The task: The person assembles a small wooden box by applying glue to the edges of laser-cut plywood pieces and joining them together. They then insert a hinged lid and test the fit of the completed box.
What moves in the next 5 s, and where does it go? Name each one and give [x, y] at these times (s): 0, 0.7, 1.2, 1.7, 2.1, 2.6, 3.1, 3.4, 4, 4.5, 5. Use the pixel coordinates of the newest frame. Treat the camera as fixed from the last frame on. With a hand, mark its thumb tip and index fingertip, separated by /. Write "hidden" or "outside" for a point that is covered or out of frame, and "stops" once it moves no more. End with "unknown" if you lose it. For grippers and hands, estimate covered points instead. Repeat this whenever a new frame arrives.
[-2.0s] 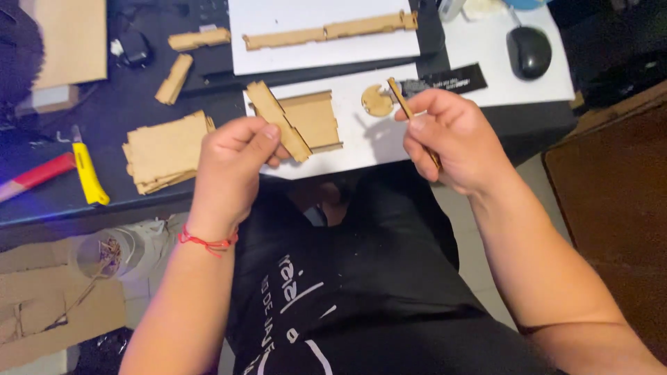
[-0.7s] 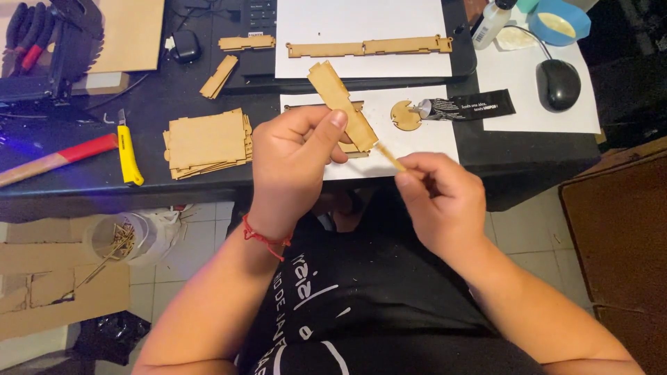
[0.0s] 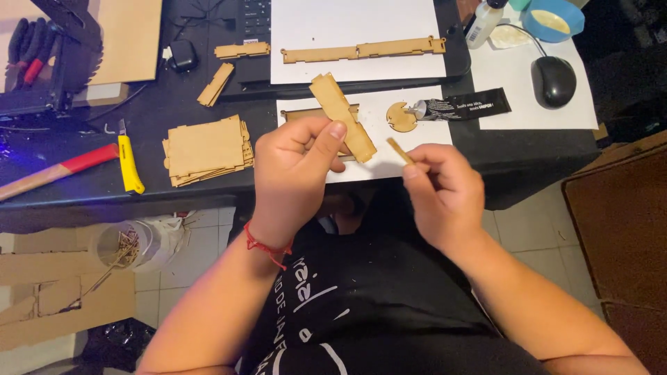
notched plywood side strip: [343, 117] [358, 130] [338, 120] [324, 88] [340, 103] [357, 92] [372, 83] [414, 123] [409, 133] [396, 135] [393, 135]
thin wooden glue stick: [409, 159] [407, 143] [430, 128] [427, 128] [430, 123] hidden hidden hidden hidden hidden hidden
plain tabbed plywood panel: [205, 146] [205, 146] [205, 146] [205, 146] [205, 146] [205, 146] [205, 146] [205, 146] [210, 133] [220, 135] [217, 125]
left hand: [341, 123]/[352, 145] [350, 138]/[357, 158] [335, 134]/[338, 140] [309, 99]/[312, 97] [314, 98]/[314, 103] [323, 94]/[306, 106] [224, 66]/[205, 83] [215, 164]/[195, 147] [217, 181]/[199, 122] [205, 189]/[203, 125] [186, 170]/[201, 136]
right hand: [411, 165]/[407, 163] [412, 138]/[407, 137] [435, 133]/[430, 124] [426, 129]/[424, 130] [440, 118]/[434, 113] [344, 109]/[346, 118] [376, 100]/[384, 99] [408, 136]/[418, 133] [405, 147]/[414, 140] [394, 147]/[401, 141] [392, 145]/[399, 138]

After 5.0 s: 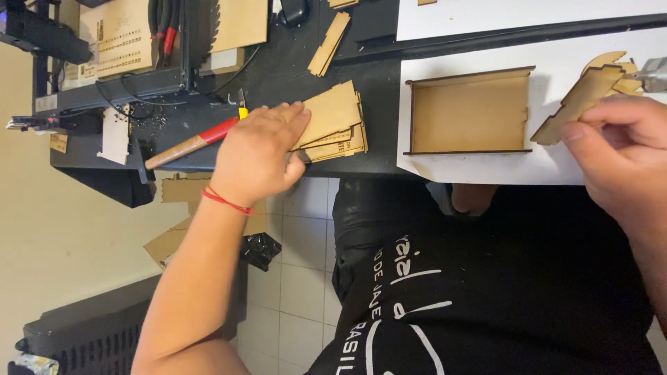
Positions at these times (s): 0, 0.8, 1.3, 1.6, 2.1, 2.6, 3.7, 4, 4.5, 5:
notched plywood side strip: [577, 105] [579, 97] [583, 93] [597, 94] [554, 91] [538, 107] [533, 103] [529, 113] [535, 103] [537, 101]
engraved plywood lid with holes: hidden hidden [322, 174] [314, 190] [326, 152] [373, 171] [417, 151] [418, 147] [425, 153] [429, 164]
plain tabbed plywood panel: [323, 112] [324, 132] [325, 112] stops
left hand: [293, 156]/[307, 116] [282, 166]/[298, 151] [296, 202]/[305, 185] [279, 215]/[293, 203] [313, 177]/[305, 167] [353, 177]/[359, 161] [387, 154]/[397, 145] [388, 150]/[399, 143] [389, 157]/[400, 147] [391, 157]/[407, 155]
right hand: [570, 123]/[588, 112] [569, 116]/[589, 107] [576, 112]/[595, 105] [586, 110]/[604, 110] [563, 106]/[567, 121] [561, 120]/[560, 134] [539, 123]/[534, 137] [529, 108]/[535, 145] [544, 148]/[518, 88] [552, 135]/[532, 97]

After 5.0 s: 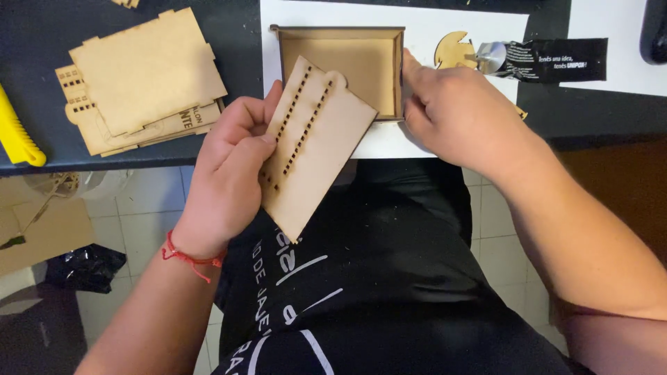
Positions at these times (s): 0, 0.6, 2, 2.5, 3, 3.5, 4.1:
notched plywood side strip: [399, 73] [397, 76] [383, 83] [383, 83] [383, 83] hidden hidden
plywood box body: [342, 71] [346, 70] [333, 66] [333, 66] [333, 66] [353, 80] [350, 78]
engraved plywood lid with holes: [311, 144] [304, 131] [367, 182] [390, 183] [375, 139] [337, 83] [326, 82]
left hand: [263, 137]/[283, 134] [255, 133]/[271, 124] [349, 260]/[356, 259] [341, 237]/[327, 193] [345, 189]/[326, 152] [301, 148]/[261, 126] [276, 127]/[265, 127]
right hand: [418, 107]/[398, 68] [407, 113]/[401, 52] [432, 190]/[445, 105] [444, 183]/[455, 138] [400, 203]/[376, 103] [371, 144]/[338, 70] [355, 133]/[330, 63]

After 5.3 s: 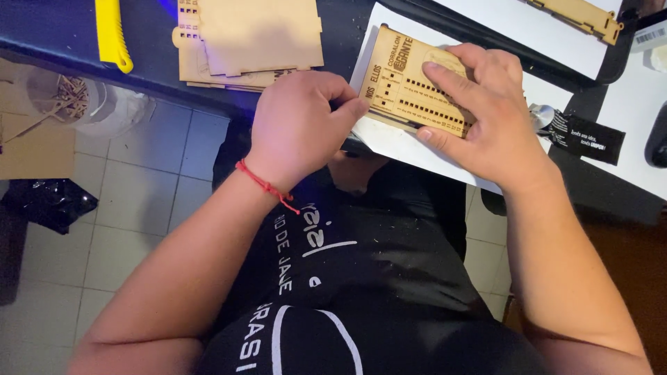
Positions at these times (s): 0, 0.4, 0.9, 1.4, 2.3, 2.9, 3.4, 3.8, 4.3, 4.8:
plywood box body: [421, 92] [419, 87] [414, 86] [405, 81] [394, 90] [393, 92] [390, 93] [387, 95] stops
engraved plywood lid with holes: [421, 84] [422, 81] [424, 82] [422, 79] [417, 87] [419, 87] [415, 90] stops
left hand: [359, 100]/[352, 120] [363, 95]/[357, 114] [371, 97]/[353, 100] [374, 108]/[356, 103] [350, 99]/[344, 105] [348, 94]/[342, 111] [341, 113]/[341, 91] [339, 110]/[341, 98] [340, 111]/[342, 99] [344, 122]/[399, 25]
right hand: [421, 132]/[426, 69] [425, 129]/[429, 64] [415, 128]/[428, 67] [414, 127]/[431, 67] [407, 125]/[424, 70] [405, 130]/[421, 72] [403, 137]/[418, 75] stops

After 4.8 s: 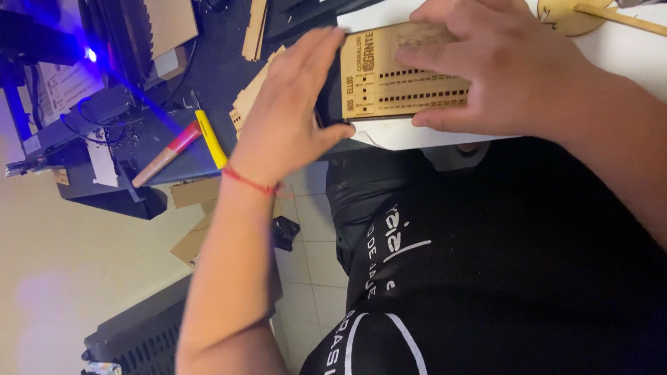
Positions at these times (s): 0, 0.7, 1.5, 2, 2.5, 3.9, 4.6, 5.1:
plywood box body: [412, 75] [412, 78] [461, 35] [406, 221] [438, 342] [507, 306] [461, 345] [589, 151]
engraved plywood lid with holes: [411, 70] [410, 73] [492, 24] [442, 228] [487, 371] hidden hidden hidden
left hand: [357, 134]/[343, 34] [361, 125]/[379, 26] [500, 124]/outside [483, 261]/[340, 268] outside/[349, 295] [429, 366]/[400, 226] [436, 343]/[436, 299] [462, 277]/[392, 151]
right hand: [422, 121]/[404, 53] [425, 136]/[405, 59] [456, 136]/outside [476, 259]/outside outside/[448, 268] unknown

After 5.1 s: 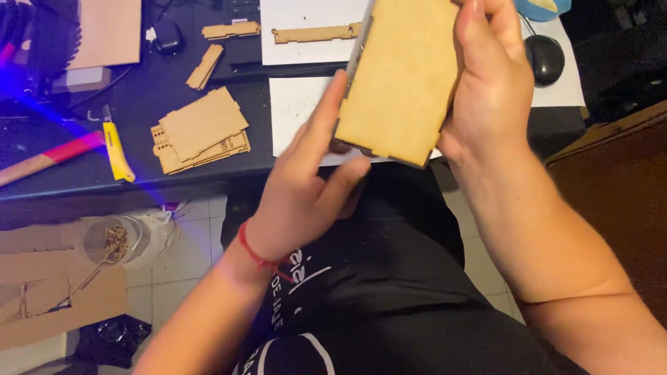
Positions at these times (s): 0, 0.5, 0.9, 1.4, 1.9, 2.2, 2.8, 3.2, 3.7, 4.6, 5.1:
plywood box body: [401, 75] [371, 67] [356, 69] [359, 87] [388, 155] [393, 153] [380, 158] [381, 165] [346, 112] [316, 123] [311, 131]
engraved plywood lid with holes: hidden hidden hidden hidden hidden hidden hidden hidden [348, 133] [317, 116] [305, 123]
left hand: [365, 161]/[337, 83] [340, 138]/[301, 75] [340, 144]/[293, 67] [333, 142]/[294, 79] [371, 184]/[350, 136] [377, 164]/[369, 150] [381, 181]/[370, 180] [409, 210]/[386, 174] [297, 122]/[298, 102] [281, 125]/[266, 110] [275, 159]/[255, 117]
right hand: [472, 10]/[465, 15] outside outside/[425, 0] [400, 120]/[402, 71] [411, 200]/[407, 148] [449, 202]/[423, 87] [431, 175]/[395, 158] [447, 151]/[391, 156] [397, 159]/[409, 42] [343, 153]/[320, 94] [369, 158]/[376, 57]

